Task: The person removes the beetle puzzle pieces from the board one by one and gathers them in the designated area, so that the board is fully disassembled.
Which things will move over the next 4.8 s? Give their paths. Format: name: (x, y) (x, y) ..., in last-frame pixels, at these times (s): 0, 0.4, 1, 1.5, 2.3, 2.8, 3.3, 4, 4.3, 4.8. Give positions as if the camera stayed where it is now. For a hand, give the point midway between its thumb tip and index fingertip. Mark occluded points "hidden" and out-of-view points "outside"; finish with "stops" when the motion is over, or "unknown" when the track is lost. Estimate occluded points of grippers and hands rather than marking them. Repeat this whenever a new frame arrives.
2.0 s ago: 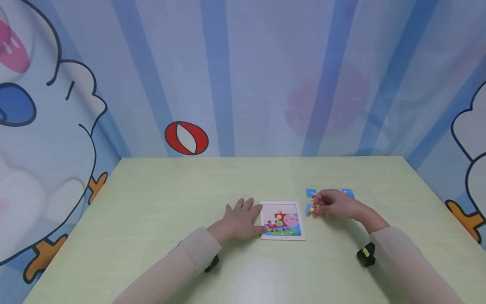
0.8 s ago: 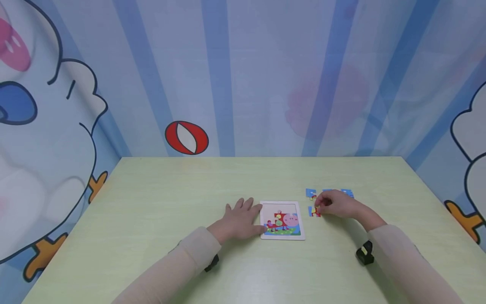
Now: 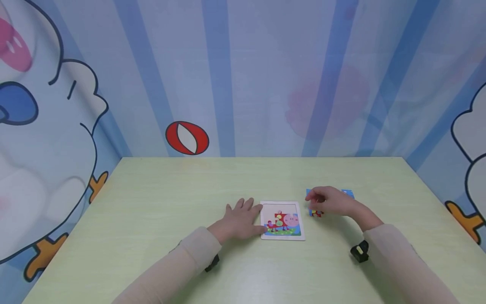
right hand: (302, 200) (289, 204) (279, 210) (277, 213) (275, 212) (276, 213) (277, 214) (277, 214) (276, 213) (276, 208)

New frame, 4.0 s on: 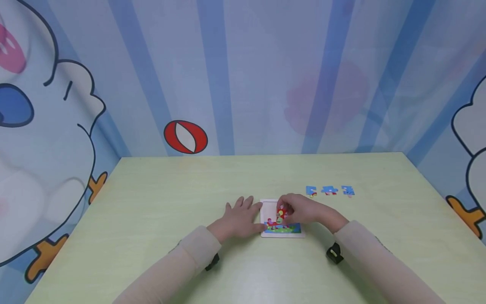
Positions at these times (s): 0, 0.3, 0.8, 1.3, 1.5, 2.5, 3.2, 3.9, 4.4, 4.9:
red spotted puzzle piece: (281, 215) (281, 215) (280, 215) (286, 210) (296, 208) (336, 208) (335, 207) (335, 210) (335, 210) hidden
right hand: (277, 212) (276, 211) (276, 206) (281, 201) (291, 199) (327, 197) (327, 198) (323, 193) (303, 196) (289, 206)

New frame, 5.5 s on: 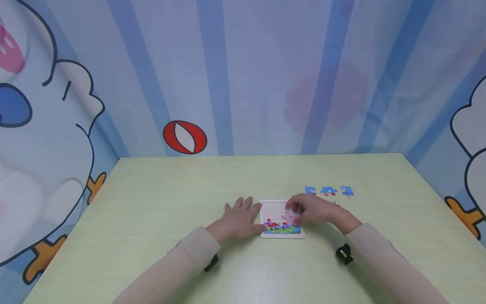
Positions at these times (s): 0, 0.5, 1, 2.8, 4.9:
pink puzzle piece: (290, 217) (290, 217) (291, 217) (291, 217) (351, 207)
right hand: (286, 212) (285, 212) (285, 213) (288, 211) (341, 201)

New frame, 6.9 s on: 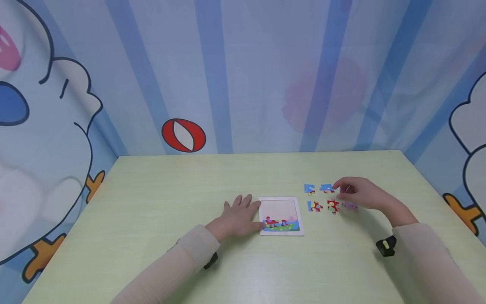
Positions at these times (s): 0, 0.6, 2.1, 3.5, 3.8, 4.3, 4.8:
blue, green and magenta corner puzzle piece: (270, 224) (270, 224) (270, 224) (269, 222) (269, 222) (272, 219) (298, 218)
right hand: (327, 190) (296, 195) (267, 217) (268, 218) (268, 214) (270, 210) (295, 208)

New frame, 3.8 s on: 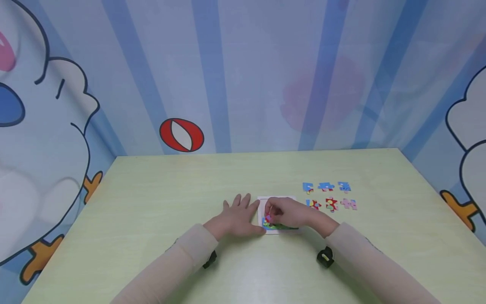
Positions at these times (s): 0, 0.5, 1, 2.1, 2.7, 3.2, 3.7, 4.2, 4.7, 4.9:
blue, green and magenta corner puzzle piece: (268, 221) (270, 218) (296, 216) (320, 225) (319, 225) (319, 226) stops
right hand: (266, 213) (269, 209) (293, 207) (313, 216) (312, 217) (312, 216) (307, 210) (292, 209) (279, 214) (276, 216)

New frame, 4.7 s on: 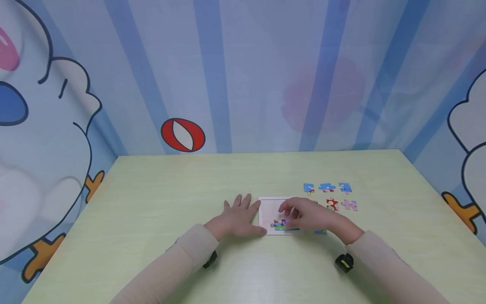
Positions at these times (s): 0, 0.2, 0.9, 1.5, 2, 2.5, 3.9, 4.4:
green and blue edge puzzle piece: (279, 225) (279, 225) (279, 225) (279, 225) (279, 225) (280, 225) (333, 224) (340, 227)
right hand: (279, 214) (277, 216) (276, 219) (276, 219) (276, 219) (276, 215) (324, 214) (330, 216)

